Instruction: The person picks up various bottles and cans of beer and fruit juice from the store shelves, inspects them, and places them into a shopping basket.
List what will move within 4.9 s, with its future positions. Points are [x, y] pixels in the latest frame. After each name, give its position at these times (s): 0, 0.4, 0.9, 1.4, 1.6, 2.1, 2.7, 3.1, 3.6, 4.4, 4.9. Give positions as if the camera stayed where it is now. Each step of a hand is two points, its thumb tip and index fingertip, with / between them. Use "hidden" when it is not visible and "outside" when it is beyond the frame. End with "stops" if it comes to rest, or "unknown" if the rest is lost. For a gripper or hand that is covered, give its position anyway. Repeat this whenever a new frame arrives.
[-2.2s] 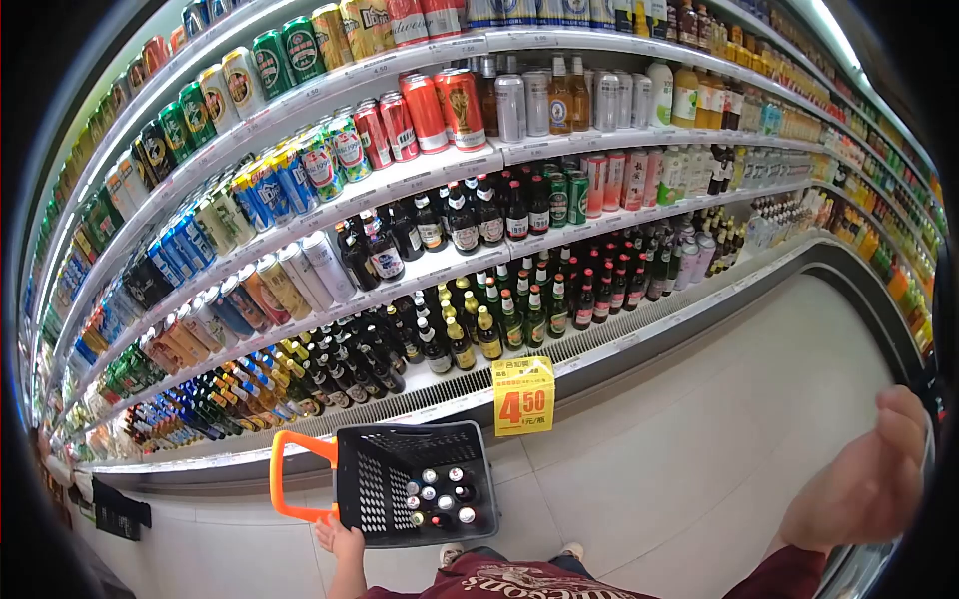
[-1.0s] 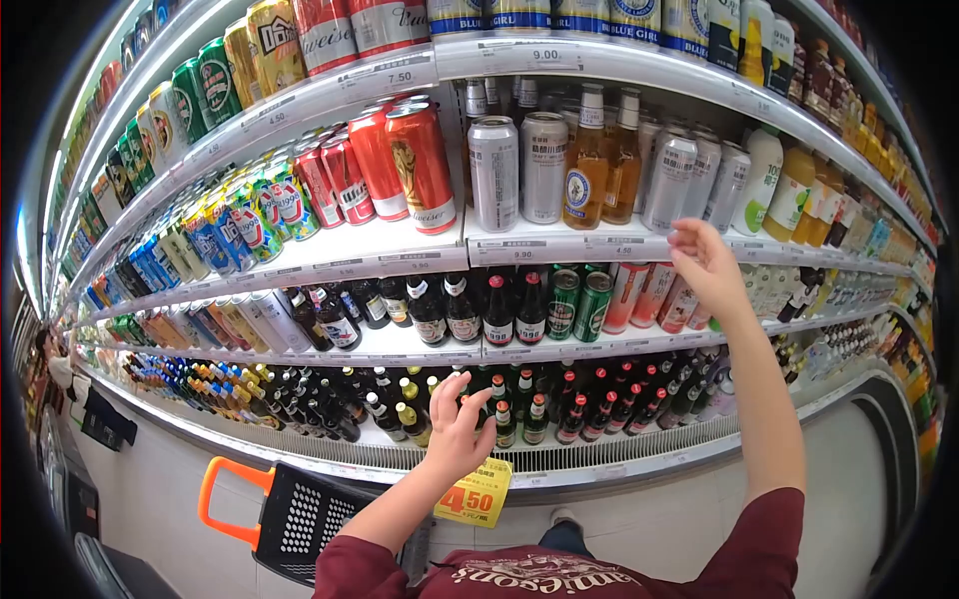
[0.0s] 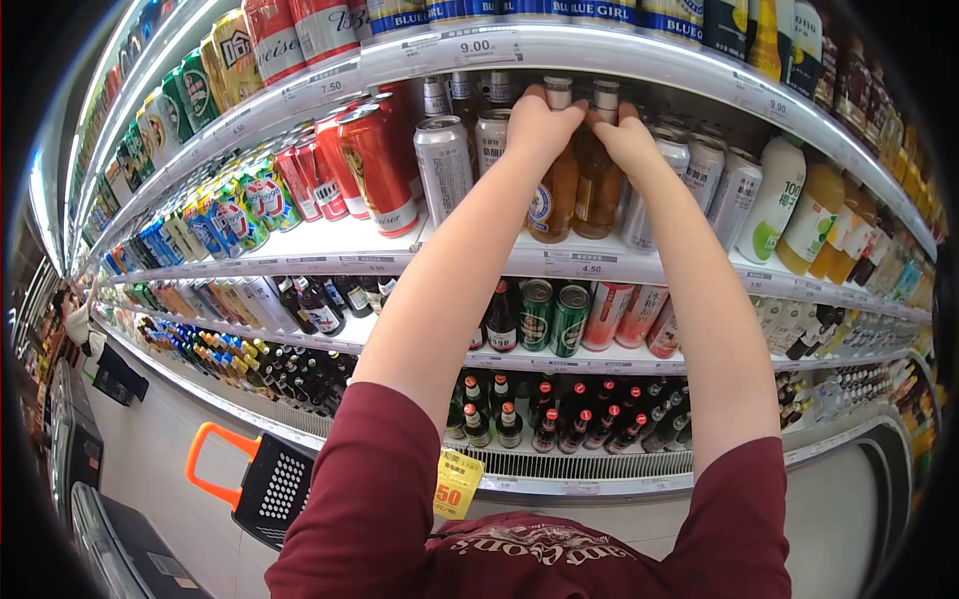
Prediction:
amber glass beer bottle: [554, 180] [551, 164] [253, 431] [235, 460] [244, 439] [255, 397] [237, 394] [246, 392] [231, 394] [212, 353] [213, 380]
amber glass beer bottle: [598, 177] [604, 180] [601, 180] [603, 185] [599, 185] [569, 172] [577, 171] stops
silver beer can: [444, 169] [444, 169] [444, 169] [444, 169] [444, 169] [444, 169] [444, 169] [444, 169] [442, 181] [357, 300] [423, 386]
silver beer can: [493, 142] [493, 142] [493, 142] [493, 142] [493, 142] [493, 142] [501, 171] [524, 173] [535, 175] stops
left hand: [584, 108]/[559, 97] [584, 157]/[569, 150] [203, 394]/[192, 391] [212, 431]/[202, 429] [223, 409]/[211, 406] [226, 350]/[218, 349] [214, 357]/[205, 355] [226, 355]/[216, 353] [210, 355]/[202, 352] [199, 271]/[198, 274] [201, 277]/[208, 280]
right hand: [586, 117]/[603, 106] [576, 141]/[595, 127] [593, 110]/[616, 101] [590, 117]/[620, 123] [583, 139]/[612, 143] [536, 208]/[569, 165] [487, 143]/[525, 98] [508, 142]/[540, 106] [405, 154]/[458, 102] [286, 271]/[310, 249] [334, 383]/[376, 321]

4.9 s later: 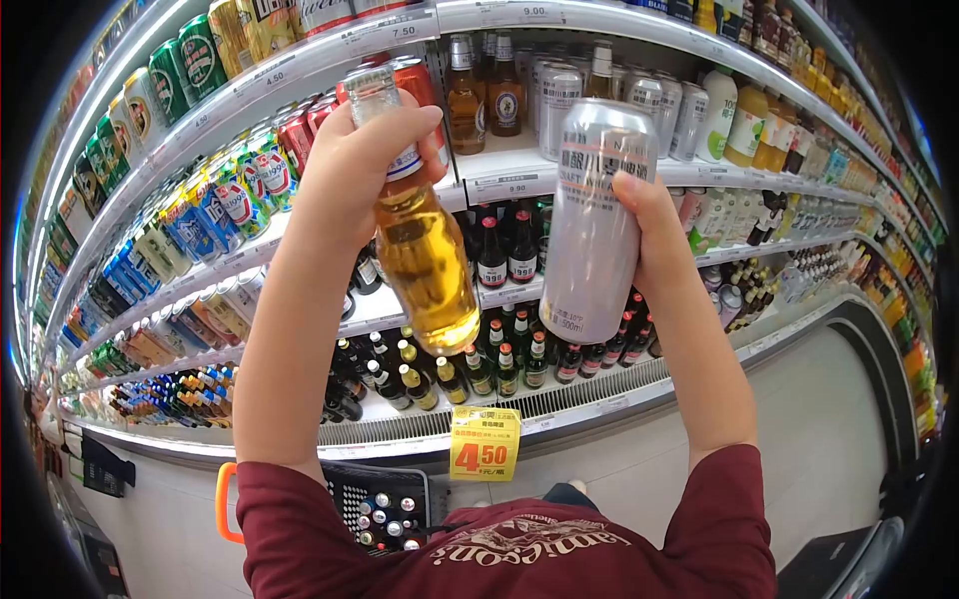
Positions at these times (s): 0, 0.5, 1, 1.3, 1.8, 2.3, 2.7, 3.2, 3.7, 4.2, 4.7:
amber glass beer bottle: [417, 240] [526, 109] [508, 111] [503, 112] [527, 112] [531, 120] [509, 101] stops
amber glass beer bottle: [601, 82] [601, 82] [601, 82] [601, 82] [601, 82] [601, 82] [603, 112] [606, 107] [377, 318] [295, 410] [292, 398]
silver beer can: [598, 222] [732, 257] [728, 246] [712, 246] [715, 243] [728, 250] [751, 265] [741, 252] [659, 165] [604, 107] [596, 108]
left hand: [427, 112]/[418, 124] [543, 61]/[524, 52] [519, 61]/[503, 59] [518, 69]/[498, 62] [538, 76]/[511, 74] [527, 74]/[493, 49] [621, 63]/[591, 50] [600, 32]/[591, 37] [331, 226]/[324, 220] [203, 364]/[196, 348] [204, 346]/[197, 333]
right hand: [611, 175]/[587, 157] [756, 246]/[730, 203] [750, 239]/[728, 198] [731, 242]/[711, 199] [727, 240]/[713, 198] [742, 251]/[723, 208] [771, 270]/[746, 226] [762, 251]/[734, 216] [669, 151]/[669, 128] [592, 92]/[630, 81] [586, 98]/[621, 80]

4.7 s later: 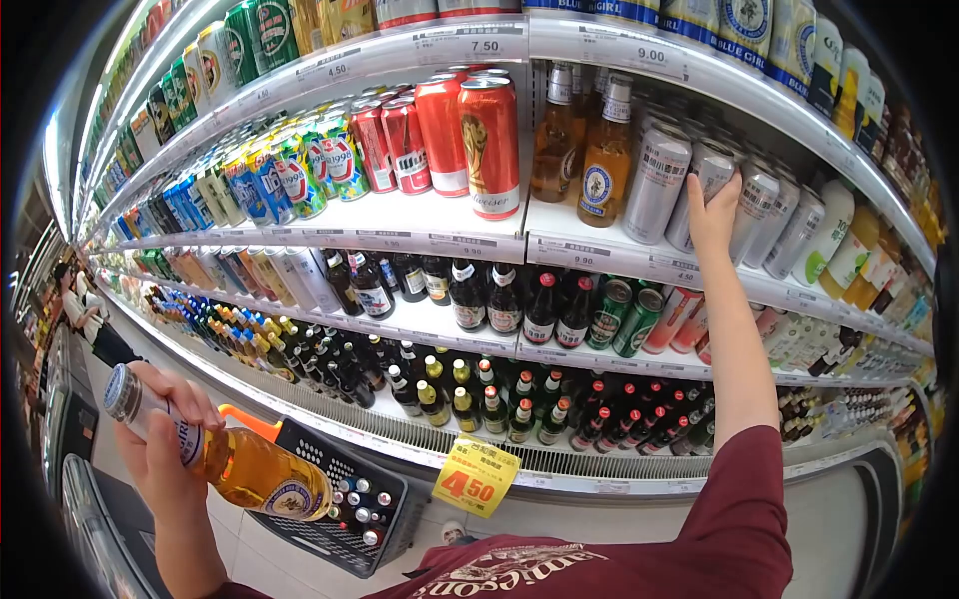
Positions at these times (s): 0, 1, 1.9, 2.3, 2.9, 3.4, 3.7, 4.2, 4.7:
amber glass beer bottle: [240, 461] [208, 518] [227, 491] [323, 489] hidden hidden hidden [368, 488] [368, 488]
silver beer can: [700, 195] [686, 208] hidden hidden hidden hidden hidden hidden hidden
left hand: [159, 416]/[165, 382] [150, 465]/[155, 438] [214, 463]/[208, 445] [316, 494]/[313, 486] [359, 483]/[359, 479] [373, 488]/[373, 485] [373, 484]/[372, 481] [330, 522]/[327, 512] [264, 598]/[261, 590]
right hand: [692, 178]/[737, 167] [608, 197]/[651, 157] [213, 478]/[210, 438] [322, 495]/[317, 480] [365, 483]/[368, 477] [369, 490]/[377, 479] [373, 495]/[378, 490] [366, 507]/[370, 501] outside

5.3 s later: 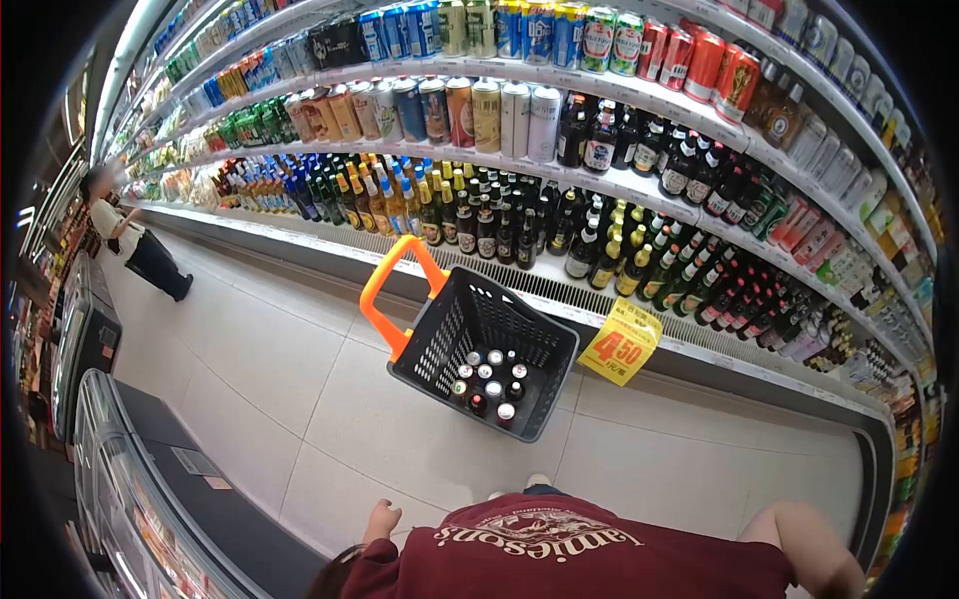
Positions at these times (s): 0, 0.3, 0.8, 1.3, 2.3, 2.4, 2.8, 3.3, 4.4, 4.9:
black shopping basket with orange handle: [482, 353] [482, 353] [482, 353] [482, 353] [482, 353] [482, 353] [486, 347] [456, 317] [419, 275] [355, 180]
left hand: [398, 509]/[386, 502] [375, 488]/[365, 480] [279, 433]/[275, 430] [313, 422]/[310, 415] unknown

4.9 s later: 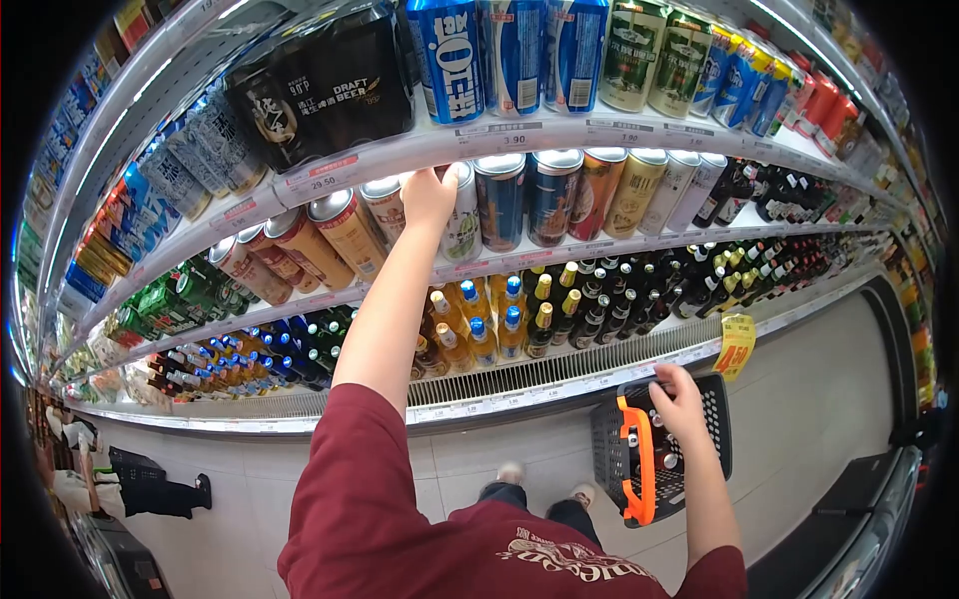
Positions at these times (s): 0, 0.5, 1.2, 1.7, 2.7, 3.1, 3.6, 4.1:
tall white can with red cap: [458, 214] [460, 214] [458, 213] [457, 212] [473, 240] [696, 402] [791, 500] [715, 476]
tall orange and pink can: [596, 195] [591, 195] [596, 195] [608, 213] [751, 419] [762, 500] [787, 553] [784, 508]
left hand: [455, 168]/[437, 154] [456, 169]/[441, 155] [456, 168]/[440, 152] [458, 177]/[443, 159] [479, 227]/[471, 197] [724, 348]/[724, 314] [839, 464]/[830, 435] [739, 440]/[726, 407]
right hand: [650, 389]/[659, 366] [587, 152]/[610, 136] [604, 163]/[617, 145] [624, 207]/[641, 184] [835, 431]/[823, 410] [828, 525]/[824, 503] [841, 569]/[839, 548] [848, 515]/[843, 488]

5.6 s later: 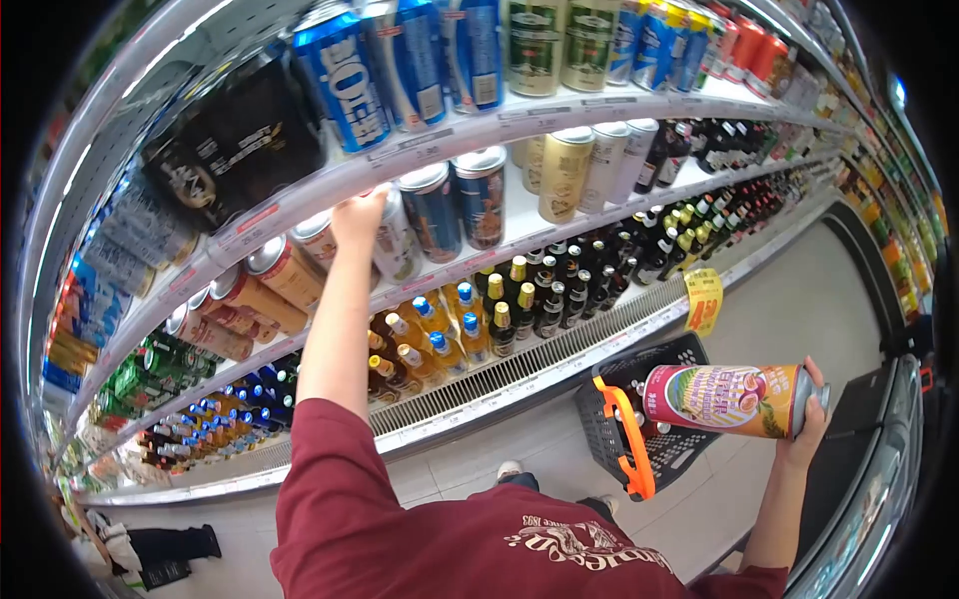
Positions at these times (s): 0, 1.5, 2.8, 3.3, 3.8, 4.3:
tall white can with red cap: [393, 237] [814, 334] hidden hidden hidden hidden
tall orange and pink can: [727, 400] [814, 334] [657, 368] stops
left hand: [387, 189]/[361, 178] [834, 358]/[819, 306] [645, 378]/[642, 365] [628, 388]/[629, 373] [633, 384]/[631, 374] [627, 380]/[623, 375]
right hand: [814, 401]/[804, 361] [853, 324]/[846, 278] [661, 366]/[667, 358] [657, 375]/[662, 365] [645, 395]/[646, 384] [634, 396]/[633, 380]

